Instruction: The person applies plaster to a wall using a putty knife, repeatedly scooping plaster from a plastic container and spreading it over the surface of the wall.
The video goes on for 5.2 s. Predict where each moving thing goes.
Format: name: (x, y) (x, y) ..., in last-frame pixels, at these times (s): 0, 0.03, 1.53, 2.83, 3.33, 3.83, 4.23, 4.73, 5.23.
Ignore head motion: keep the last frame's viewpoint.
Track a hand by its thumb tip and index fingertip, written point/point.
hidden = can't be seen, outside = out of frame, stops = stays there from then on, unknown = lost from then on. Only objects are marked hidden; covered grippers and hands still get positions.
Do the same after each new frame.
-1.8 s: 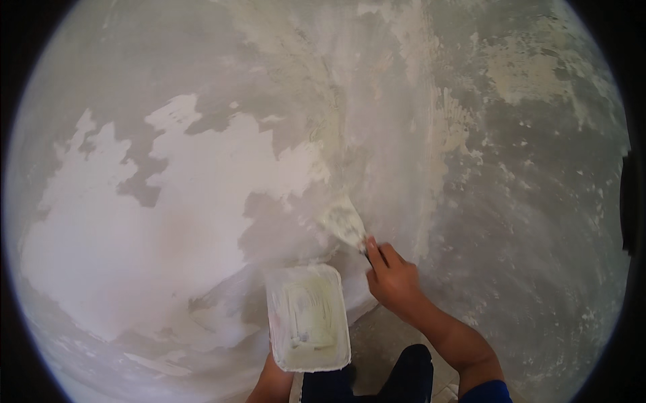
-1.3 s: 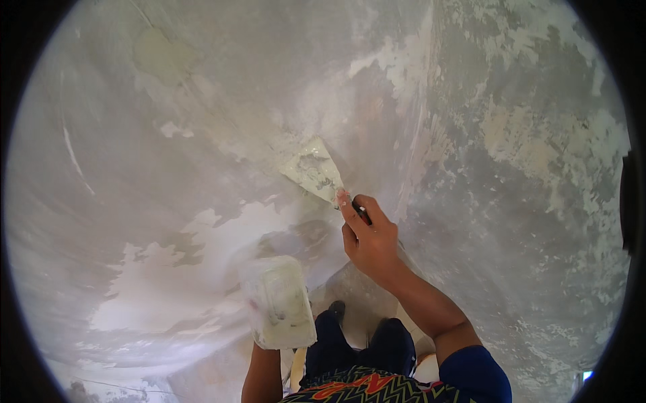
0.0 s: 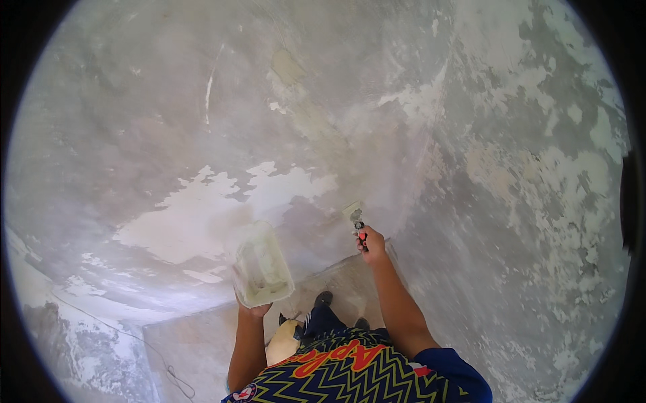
putty knife with black and red handle: (357, 221) (355, 221) (301, 62) (313, 102) (305, 191) (287, 215) (287, 217) (291, 222) (289, 226)
translucent plastic plaster container: (260, 267) (257, 265) (229, 203) (251, 200) (254, 203) (240, 218) (240, 218) (239, 220) (246, 221)
left hand: (229, 268)/(257, 251) (226, 270)/(253, 254) (192, 219)/(217, 191) (212, 206)/(244, 180) (217, 215)/(248, 194) (202, 232)/(232, 209) (205, 236)/(232, 210) (205, 239)/(233, 212) (230, 233)/(230, 208)
right hand: (361, 229)/(358, 230) (359, 228)/(356, 229) (305, 94)/(307, 70) (345, 134)/(334, 99) (322, 218)/(313, 195) (303, 238)/(295, 213) (304, 240)/(296, 215) (306, 243)/(298, 218) (294, 240)/(289, 220)

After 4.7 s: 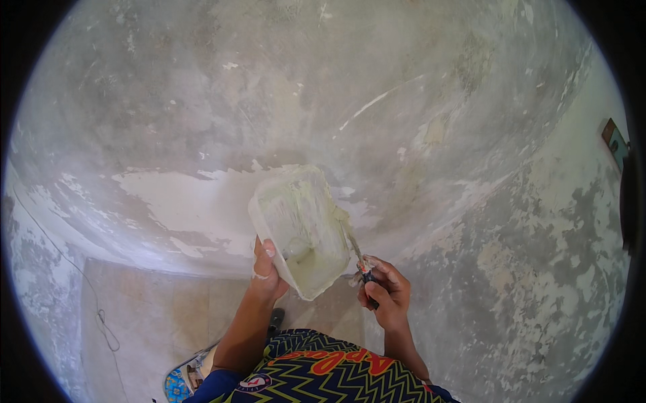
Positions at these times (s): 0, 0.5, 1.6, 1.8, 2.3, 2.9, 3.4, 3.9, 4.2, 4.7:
putty knife with black and red handle: (359, 258) (354, 261) (349, 238) (352, 240) (356, 247) (352, 254) (360, 261) (381, 253) (372, 269) (359, 292)
translucent plastic plaster container: (301, 233) (307, 236) (314, 246) (317, 247) (320, 251) (312, 241) (326, 249) (313, 235) (313, 238) (314, 228)
left hand: (257, 239)/(289, 217) (293, 246)/(286, 210) (301, 262)/(292, 225) (304, 263)/(299, 228) (298, 259)/(308, 233) (296, 254)/(291, 220) (312, 259)/(308, 225) (279, 234)/(304, 223) (280, 237)/(311, 229) (287, 231)/(316, 218)
right hand: (369, 284)/(367, 258) (356, 275)/(356, 254) (352, 249)/(348, 246) (356, 250)/(351, 245) (362, 255)/(356, 249) (368, 266)/(358, 260) (367, 267)/(365, 264) (388, 271)/(381, 265) (386, 285)/(366, 282) (368, 304)/(357, 308)

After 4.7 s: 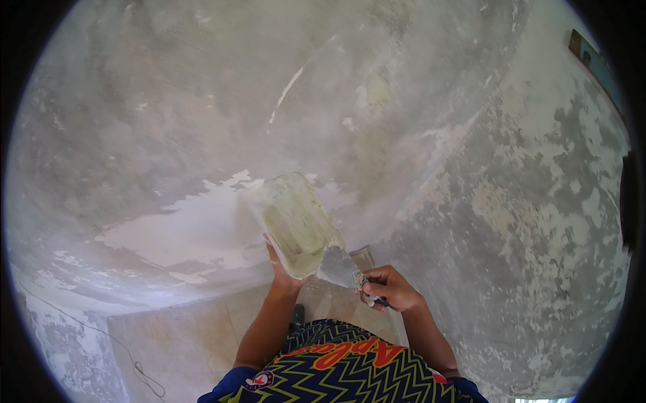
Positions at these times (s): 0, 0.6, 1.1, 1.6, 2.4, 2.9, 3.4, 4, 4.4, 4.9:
putty knife with black and red handle: (352, 275) (390, 275) (375, 267) (366, 258) (375, 268) (366, 244) (373, 199) (445, 16) (399, 7) (409, 53)
translucent plastic plaster container: (291, 224) (311, 223) (310, 226) (305, 225) (304, 221) (319, 234) (314, 231) (278, 81) (235, 33) (267, 47)
left hand: (264, 235)/(291, 213) (273, 235)/(300, 210) (275, 240)/(300, 213) (271, 234)/(291, 211) (273, 234)/(292, 205) (295, 246)/(309, 221) (292, 240)/(300, 218) (172, 76)/(255, 51) (145, 53)/(213, 21) (180, 51)/(253, 28)
right hand: (364, 286)/(356, 291) (402, 274)/(391, 299) (391, 267)/(381, 292) (382, 260)/(372, 283) (385, 289)/(382, 294) (372, 267)/(369, 271) (380, 222)/(373, 224) (449, 52)/(457, 24) (395, 34)/(411, 11) (420, 85)/(435, 57)

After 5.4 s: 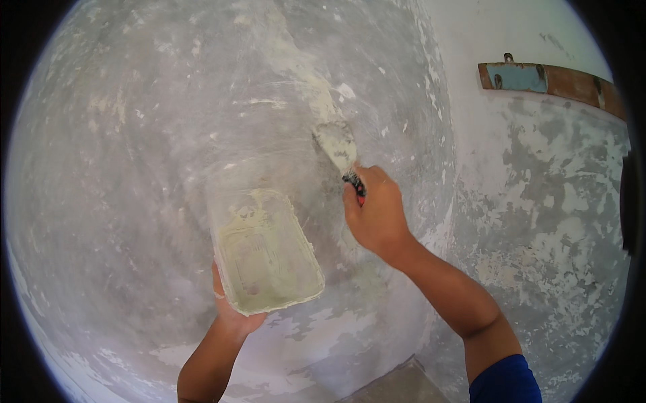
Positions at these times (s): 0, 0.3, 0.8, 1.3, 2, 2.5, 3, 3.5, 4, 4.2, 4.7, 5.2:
putty knife with black and red handle: (344, 164) (355, 227) (361, 189) (392, 228) (366, 267) (338, 165) (370, 194) (365, 223) (385, 200) (371, 248) (324, 347) (267, 376)
translucent plastic plaster container: (265, 249) (264, 256) (261, 272) (260, 272) (263, 277) (273, 272) (270, 273) (284, 286) (300, 295) (286, 307) (244, 371) (212, 402)
left hand: (216, 255)/(250, 235) (214, 260)/(250, 242) (213, 274)/(245, 256) (208, 276)/(246, 256) (213, 281)/(253, 260) (220, 273)/(258, 252) (216, 276)/(259, 251) (231, 285)/(269, 265) (253, 292)/(290, 276) (242, 309)/(276, 290) (208, 380)/(234, 356) outside/(197, 400)
right hand: (352, 190)/(357, 168) (367, 245)/(368, 222) (367, 212)/(373, 188) (397, 246)/(401, 225) (380, 276)/(385, 259) (342, 192)/(350, 165) (378, 215)/(380, 185) (372, 241)/(376, 215) (389, 221)/(394, 200) (383, 268)/(383, 244) (342, 362)/(323, 347) (281, 387)/(264, 378)

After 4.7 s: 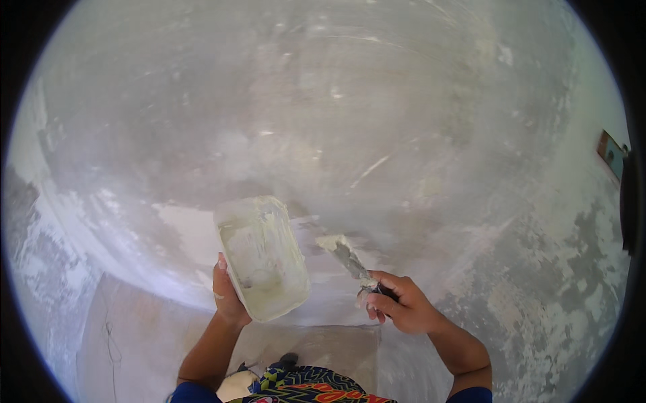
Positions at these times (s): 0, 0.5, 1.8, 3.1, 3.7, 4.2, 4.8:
putty knife with black and red handle: (359, 273) (285, 275) (323, 219) (513, 178) (543, 239) (514, 296) (523, 302)
translucent plastic plaster container: (262, 258) (208, 279) (244, 214) hidden (466, 205) (472, 243) (479, 298)
left hand: (219, 252)/(259, 237) (171, 301)/(192, 269) (195, 242)/(226, 196) unknown
right hand: (369, 297)/(358, 272) (294, 293)/(279, 275) (329, 243)/(322, 213) (522, 195)/(510, 213) (551, 249)/(536, 256) (510, 320)/(523, 299) (516, 318)/(531, 304)

